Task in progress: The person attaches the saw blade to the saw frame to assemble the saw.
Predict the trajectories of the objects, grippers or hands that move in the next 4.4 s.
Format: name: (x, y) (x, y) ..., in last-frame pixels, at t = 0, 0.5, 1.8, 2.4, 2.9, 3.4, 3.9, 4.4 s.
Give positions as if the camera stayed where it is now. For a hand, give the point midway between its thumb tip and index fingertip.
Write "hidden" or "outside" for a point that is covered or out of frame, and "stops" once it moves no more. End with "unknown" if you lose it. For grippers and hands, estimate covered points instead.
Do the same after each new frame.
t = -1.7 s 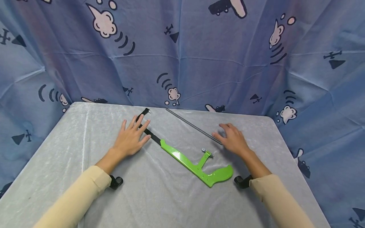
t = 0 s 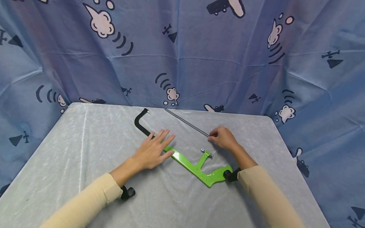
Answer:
right hand: (215, 137) (216, 137) (216, 137) (215, 136) (212, 136) (212, 136) (210, 136) (206, 135)

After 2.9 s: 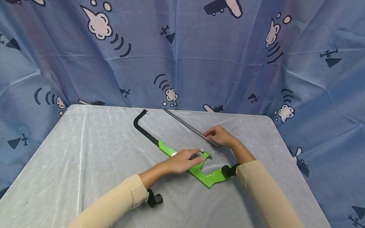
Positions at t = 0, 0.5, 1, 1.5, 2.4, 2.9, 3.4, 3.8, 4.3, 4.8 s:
thin metal saw blade: (192, 127) (191, 127) (189, 126) (185, 126) (179, 127) (177, 127) stops
left hand: (208, 153) (209, 154) (207, 161) (210, 157) (208, 161) stops
right hand: (212, 137) (211, 136) (209, 136) (205, 135) (200, 136) (198, 137) (196, 136) stops

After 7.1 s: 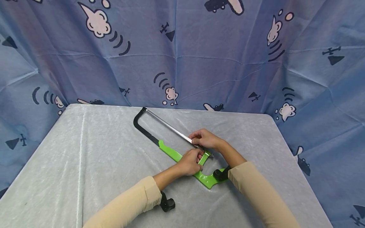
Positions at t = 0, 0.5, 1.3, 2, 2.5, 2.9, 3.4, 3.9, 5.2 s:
right hand: (196, 140) (204, 139) (219, 150) (219, 154) (220, 158) (219, 161) (218, 162) (218, 161) (220, 154)

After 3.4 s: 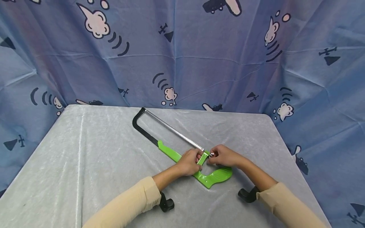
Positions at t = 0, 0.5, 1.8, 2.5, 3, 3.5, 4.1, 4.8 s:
right hand: (217, 162) (216, 161) (219, 153) (219, 154) (218, 154) (217, 158) (216, 161) (216, 161)

